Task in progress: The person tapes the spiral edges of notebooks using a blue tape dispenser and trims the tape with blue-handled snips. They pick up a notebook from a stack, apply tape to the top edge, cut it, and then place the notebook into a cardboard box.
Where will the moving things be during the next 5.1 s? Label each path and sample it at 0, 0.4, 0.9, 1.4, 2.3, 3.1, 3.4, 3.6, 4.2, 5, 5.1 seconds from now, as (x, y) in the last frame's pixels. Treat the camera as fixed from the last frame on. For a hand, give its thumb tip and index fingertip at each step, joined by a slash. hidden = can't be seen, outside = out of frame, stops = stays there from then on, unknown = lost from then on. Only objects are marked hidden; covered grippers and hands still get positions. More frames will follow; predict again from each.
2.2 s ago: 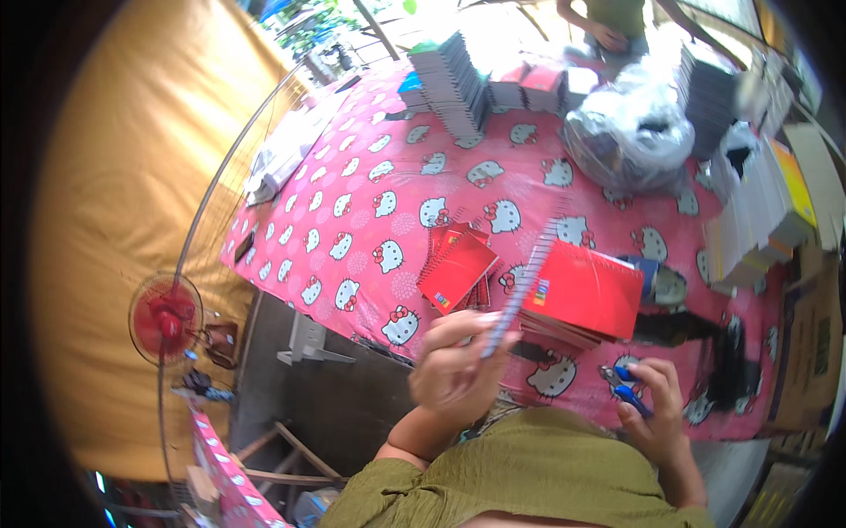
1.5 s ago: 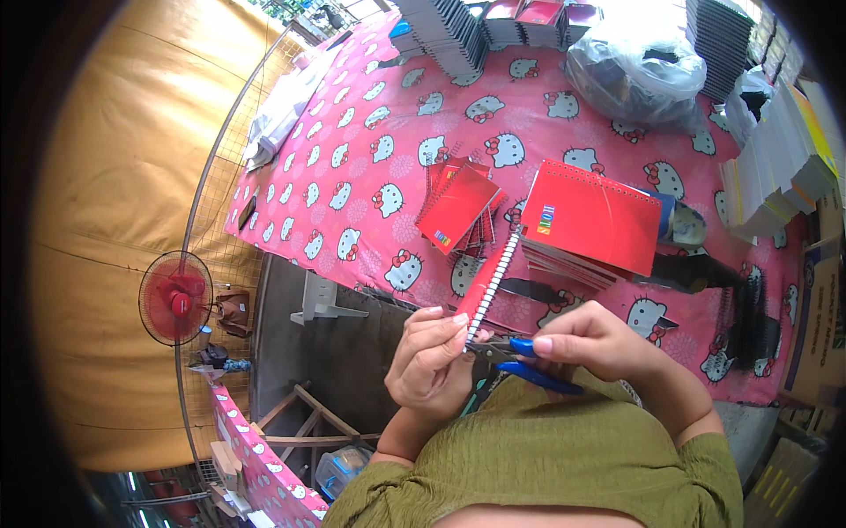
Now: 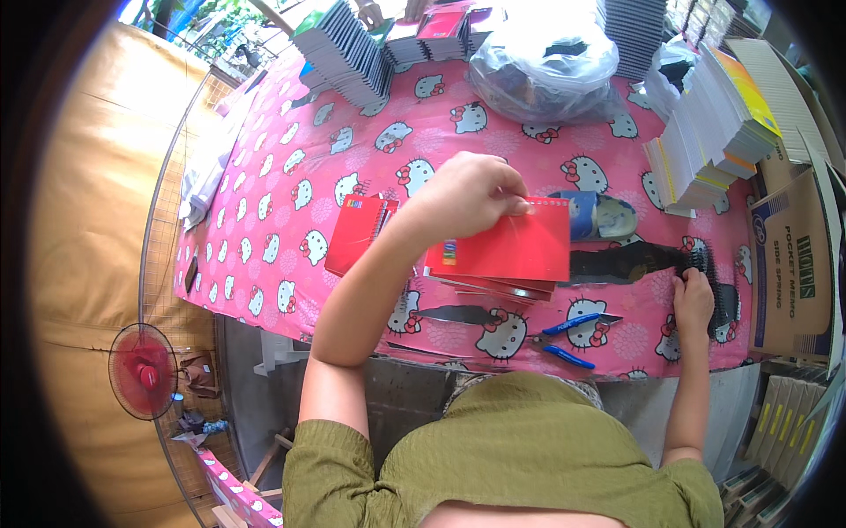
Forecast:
blue slipper: (592, 216) (592, 216) (592, 216) (592, 216) (592, 216) (612, 197) (562, 177) (537, 166) (572, 131) (596, 210) (596, 210)
red notebook: (509, 244) (510, 269) (512, 260) (509, 260) (506, 262) (502, 252) (498, 250) (508, 247) (509, 231) (485, 241) (487, 239)
black spiral coil: hidden (643, 269) (596, 246) (574, 247) (670, 262) (617, 251) (607, 244) (571, 232) (551, 208) (529, 236) (529, 239)
left hand: (521, 210)/(521, 196) (485, 252)/(499, 237) (530, 256)/(511, 234) (522, 251)/(508, 232) (518, 260)/(510, 243) (527, 243)/(500, 215) (519, 233)/(487, 202) (496, 223)/(459, 195) (453, 226)/(432, 195) (510, 302)/(516, 289) (508, 302)/(511, 290)
right hand: (680, 277)/(688, 277) (660, 274)/(659, 254) (590, 252)/(589, 234) (570, 254)/(578, 227) (555, 255)/(565, 248) (613, 199)/(603, 173) (606, 193)/(581, 155) (583, 171)/(555, 135) (552, 176)/(516, 140) (560, 357)/(567, 324) (559, 363)/(565, 328)

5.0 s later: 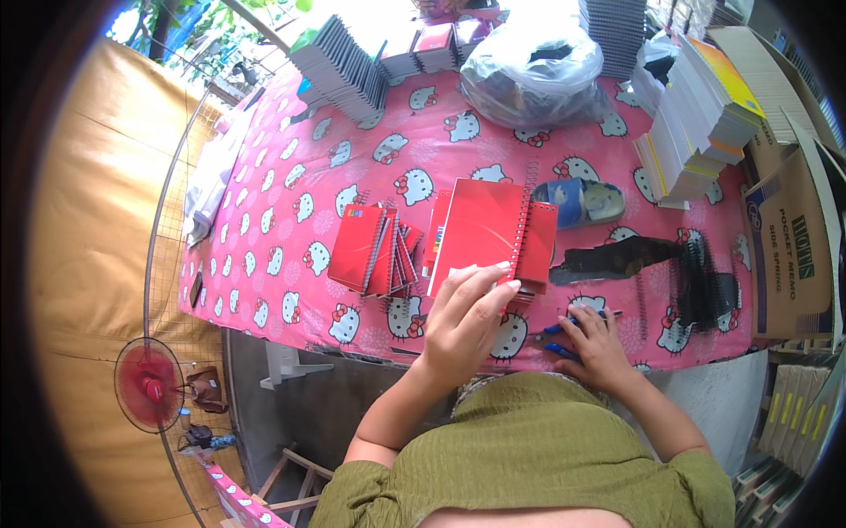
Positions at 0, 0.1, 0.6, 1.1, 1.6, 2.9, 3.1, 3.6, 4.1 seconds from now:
blue-handled snips: (556, 341) (558, 339) (557, 327) (551, 330) (534, 348) (559, 328) stops
red notebook: (478, 238) (480, 236) (481, 243) (481, 246) (501, 256) (360, 246) stops
red notebook: (534, 246) (534, 246) (534, 246) (534, 246) (534, 246) (500, 240) (492, 238) (494, 251) (493, 252)
black spiral coil: (521, 231) (521, 234) (520, 239) (516, 245) (525, 267) (382, 244) stops
black spiral coil: hidden hidden hidden hidden hidden hidden (625, 247) (603, 216) (562, 233)
left hand: (507, 297)/(510, 281) (505, 297)/(506, 283) (511, 303)/(498, 293) (511, 296)/(491, 297) (512, 308)/(492, 305) (512, 202)/(514, 187) (507, 201)/(506, 186) (517, 235)/(514, 213) (513, 245)/(511, 217)
right hand: (563, 355)/(567, 320) (562, 360)/(565, 324) (564, 356)/(571, 299) (557, 360)/(563, 302) (554, 343)/(533, 343) (645, 250)/(648, 237) (623, 251)/(626, 233) (588, 229)/(588, 200) (553, 245)/(566, 217)

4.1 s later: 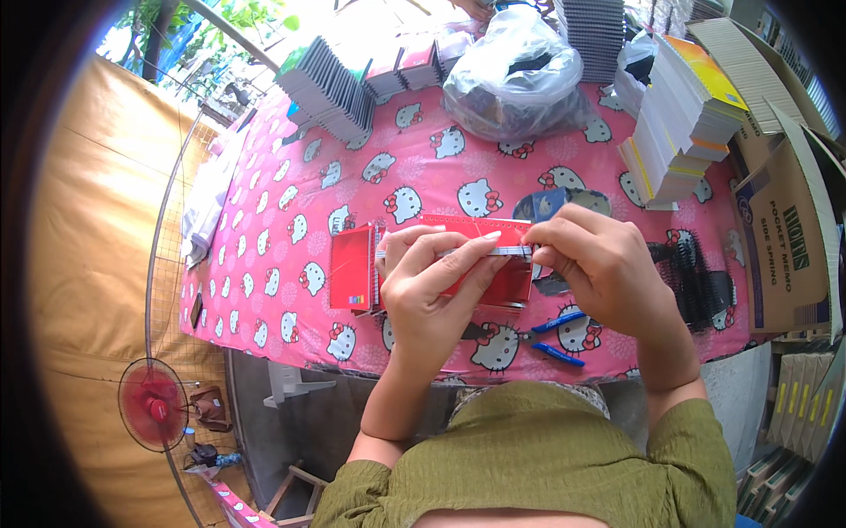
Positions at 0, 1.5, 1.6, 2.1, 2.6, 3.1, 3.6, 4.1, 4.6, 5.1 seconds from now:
blue-handled snips: (549, 339) (549, 339) (549, 339) (549, 339) (549, 339) (549, 339) (551, 340) (527, 345) (552, 344) (552, 344)
blue slipper: (558, 206) (682, 167) (577, 205) (514, 179) (497, 172) (588, 226) stops
red notebook: (476, 269) (484, 262) (485, 259) (493, 250) (492, 243) (419, 224) (470, 251) (466, 256) (356, 271) (356, 271)
red notebook: (478, 228) (478, 228) (478, 228) (478, 228) (478, 228) (478, 228) (478, 228) (478, 228) (478, 228) (484, 264)
black spiral coil: (539, 248) (595, 252) (586, 260) (554, 245) (506, 228) (444, 231) (503, 253) (476, 266) (378, 256) (378, 256)
left hand: (494, 262)/(489, 236) (509, 257)/(486, 232) (514, 256)/(484, 224) (478, 239)/(441, 208) (432, 251)/(412, 222) (465, 290)/(449, 289) (498, 310)/(486, 304) (437, 299)/(427, 295) (353, 223)/(350, 204) (489, 218)/(495, 185)
right hand: (531, 260)/(542, 233) (593, 188)/(598, 169) (578, 193)/(588, 174) (559, 188)/(538, 157) (551, 176)/(537, 150) (565, 320)/(573, 276) (544, 362)/(558, 316) (527, 359)/(520, 337) (647, 265)/(663, 253) (680, 252)/(681, 246)

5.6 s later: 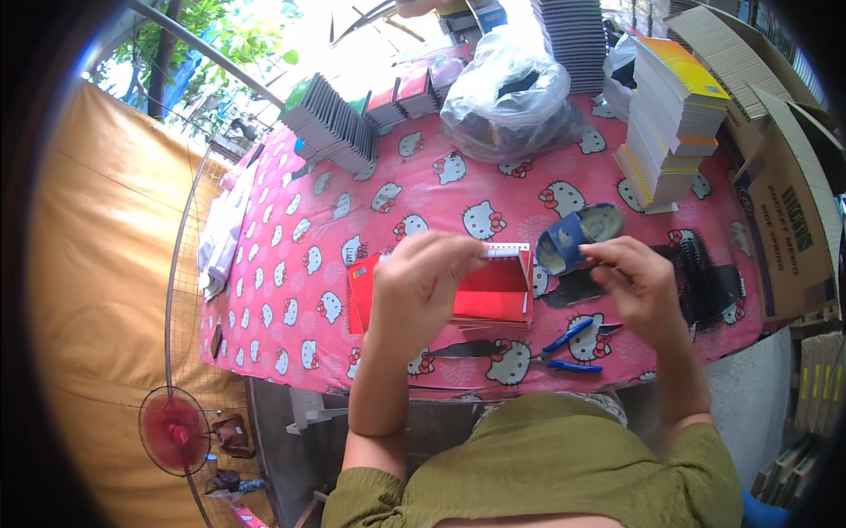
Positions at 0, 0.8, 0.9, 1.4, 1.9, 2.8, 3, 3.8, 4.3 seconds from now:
blue slipper: (579, 235) (579, 235) (579, 235) (579, 235) (579, 235) (541, 218) (527, 232) (496, 189) (570, 243)
red notebook: (484, 275) (471, 296) (473, 294) (468, 297) (468, 302) (481, 289) (476, 294) (490, 275) (451, 270)
black spiral coil: (588, 261) (534, 276) (541, 276) (511, 278) (567, 269) (571, 270) (567, 274) (500, 252) (478, 270)
left hand: (476, 261)/(480, 247) (495, 286)/(478, 267) (494, 287)/(478, 267) (491, 289)/(478, 264) (491, 290)/(475, 266) (499, 279)/(468, 247) (497, 276)/(458, 240) (437, 296)/(421, 281) (478, 311)/(460, 312)
right hand: (599, 271)/(589, 250) (539, 285)/(527, 266) (531, 284)/(525, 263) (511, 282)/(519, 268) (597, 205)/(592, 176) (572, 232)/(555, 197) (559, 226)/(535, 198) (549, 203)/(535, 179) (565, 359)/(562, 328)

